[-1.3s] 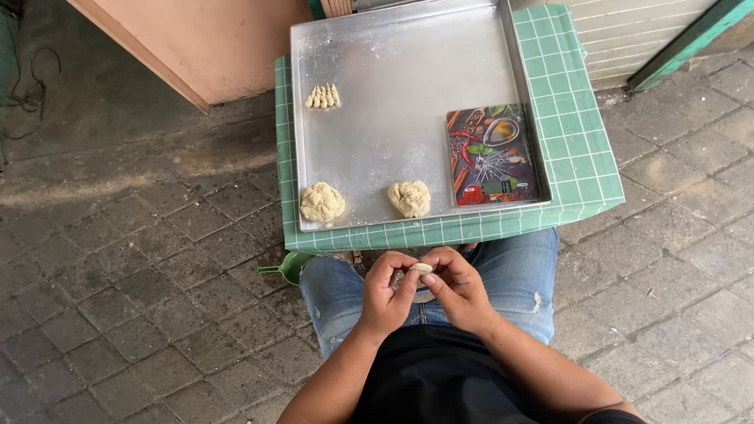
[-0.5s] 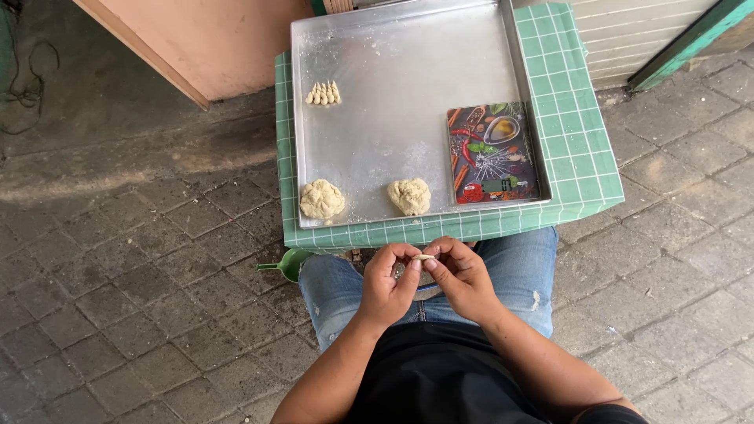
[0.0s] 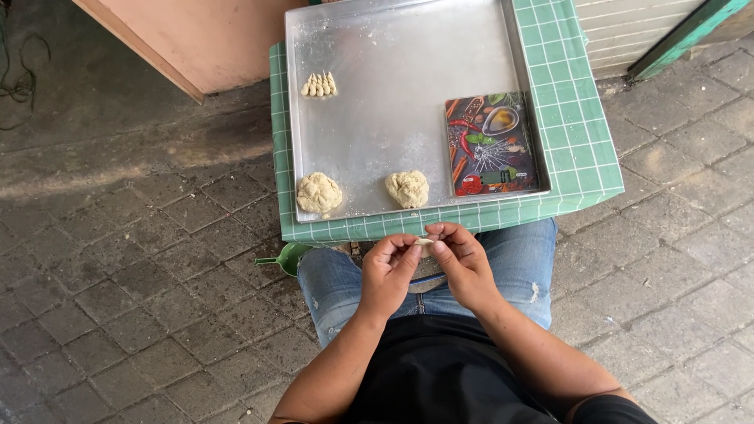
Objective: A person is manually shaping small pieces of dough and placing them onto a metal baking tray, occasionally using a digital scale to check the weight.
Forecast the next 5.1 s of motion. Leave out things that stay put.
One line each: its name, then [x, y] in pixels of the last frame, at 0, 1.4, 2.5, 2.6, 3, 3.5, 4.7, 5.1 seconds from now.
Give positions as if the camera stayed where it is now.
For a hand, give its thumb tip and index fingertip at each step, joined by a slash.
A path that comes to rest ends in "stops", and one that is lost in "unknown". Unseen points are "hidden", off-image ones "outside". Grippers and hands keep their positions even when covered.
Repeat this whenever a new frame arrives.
left hand: [419, 247]/[419, 243] [417, 250]/[420, 244] [413, 240]/[414, 233] [414, 245]/[418, 236] [426, 264]/[429, 249] [424, 264]/[416, 232] [426, 254]/[426, 242] [422, 255]/[429, 242]
right hand: [435, 241]/[429, 232] [421, 249]/[420, 245] [425, 250]/[432, 248] [426, 251]/[436, 245] [426, 259]/[431, 247] [426, 251]/[432, 248] [434, 248]/[437, 247] [427, 262]/[431, 249]

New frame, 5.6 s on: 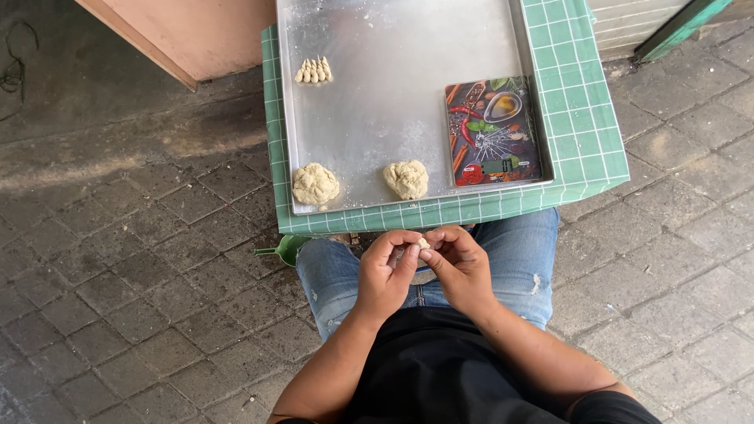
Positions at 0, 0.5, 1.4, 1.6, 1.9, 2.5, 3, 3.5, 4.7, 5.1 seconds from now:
left hand: [414, 246]/[418, 238] [418, 247]/[419, 240] [419, 244]/[416, 242] [426, 251]/[423, 249] [420, 243]/[420, 239] [434, 251]/[431, 247] [429, 247]/[431, 250] [427, 247]/[429, 258] [406, 243]/[416, 263] [397, 237]/[405, 253]
right hand: [421, 251]/[427, 241] [427, 246]/[426, 245] [430, 244]/[432, 231] [432, 246]/[431, 247] [430, 245]/[430, 238] [444, 244]/[439, 245] [442, 239]/[436, 237] [447, 241]/[432, 252] [440, 261]/[422, 269] [431, 243]/[420, 249]

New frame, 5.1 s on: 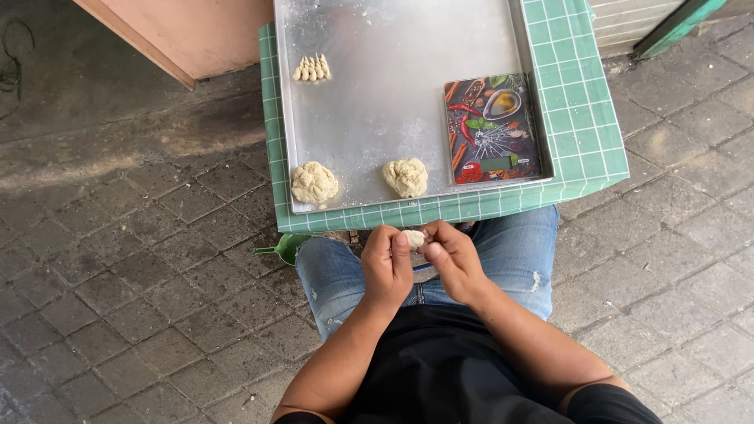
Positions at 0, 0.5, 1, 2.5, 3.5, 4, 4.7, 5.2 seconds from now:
small piece of pale dough: [413, 239] [421, 249] [422, 258] [416, 253] [418, 239] [418, 239] [419, 257] [411, 229]
left hand: [396, 234]/[404, 250] [406, 236]/[411, 258] [414, 245]/[412, 267] [403, 239]/[404, 263] [414, 244]/[417, 241] [415, 241]/[414, 240] [414, 261]/[419, 251] [401, 231]/[400, 228]
right hand: [429, 240]/[419, 246] [419, 252]/[421, 265] [415, 263]/[423, 277] [433, 253]/[416, 262] [420, 238]/[420, 236] [421, 238]/[420, 234] [429, 262]/[428, 257] [420, 240]/[421, 236]

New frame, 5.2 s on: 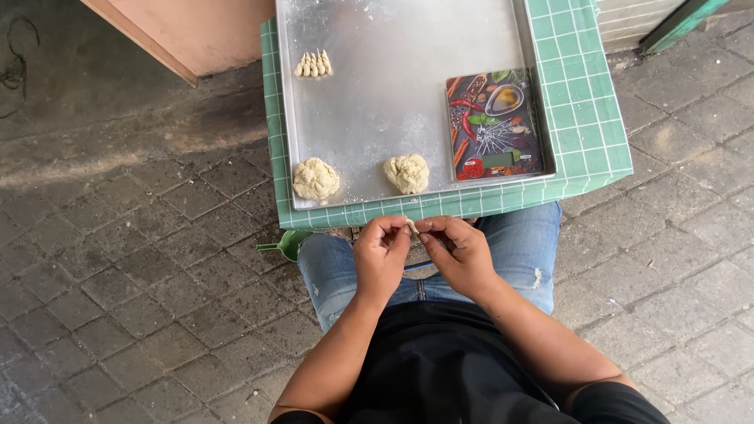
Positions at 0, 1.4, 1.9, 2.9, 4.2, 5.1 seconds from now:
small piece of pale dough: [412, 226] [425, 246] [426, 243] [418, 240] stops
left hand: [403, 228]/[402, 225] [417, 248]/[418, 242] [423, 247]/[419, 237] [412, 242]/[414, 238] [418, 247]/[405, 229] [414, 245]/[411, 238]
right hand: [421, 237]/[423, 233] [423, 257]/[430, 239] [427, 243]/[426, 237] stops

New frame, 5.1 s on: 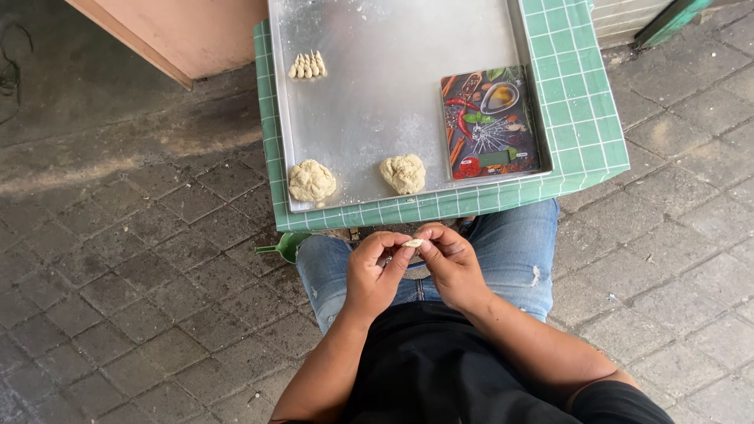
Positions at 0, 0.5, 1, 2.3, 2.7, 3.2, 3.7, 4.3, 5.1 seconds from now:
left hand: [411, 246]/[408, 239] [414, 242]/[410, 237] [417, 242]/[414, 234] [416, 246]/[413, 235] [413, 243]/[414, 246] [417, 250]/[416, 249] [408, 253]/[408, 255] [406, 244]/[408, 257] [408, 252]/[409, 269]
right hand: [421, 241]/[418, 242] [426, 237]/[418, 239] [426, 233]/[418, 234] [423, 241]/[423, 242] [418, 248]/[419, 247] [424, 244]/[422, 246] [417, 246]/[411, 248] [417, 243]/[412, 232] [414, 262]/[417, 273]

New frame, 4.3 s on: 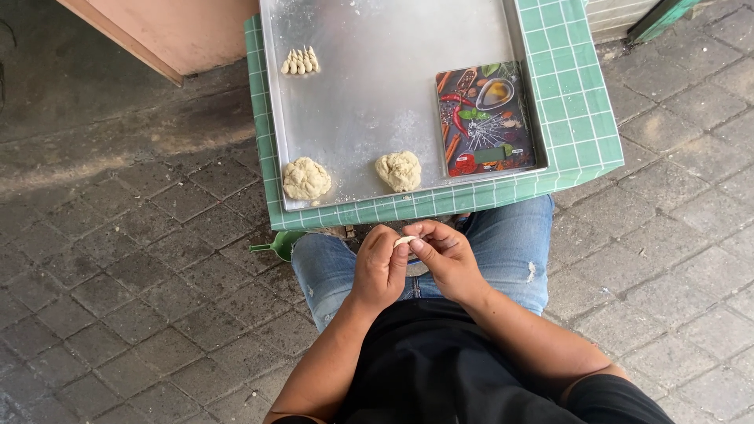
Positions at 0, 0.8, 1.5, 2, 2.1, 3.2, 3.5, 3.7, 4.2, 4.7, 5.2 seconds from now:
small piece of pale dough: [405, 240] [414, 254] [409, 253] [413, 243] [412, 243] [415, 256] [415, 252] [410, 250] [420, 268] [428, 273] [426, 269]
left hand: [402, 242]/[404, 255] [403, 250]/[405, 267] [401, 240]/[399, 266] [415, 245]/[408, 265] [413, 245]/[409, 265] [404, 255]/[410, 250] [404, 253]/[409, 249] [406, 254]/[404, 245] [420, 277]/[411, 258] [424, 275]/[423, 254] [428, 271]/[425, 259]
right hand: [412, 241]/[407, 230] [409, 261]/[413, 271] [416, 246]/[413, 257] [421, 240]/[419, 253] [420, 239]/[418, 253] [424, 251]/[417, 249] [419, 254]/[416, 246] [413, 258]/[413, 246] [420, 260]/[424, 251] [429, 267]/[430, 256] [428, 257]/[427, 251]

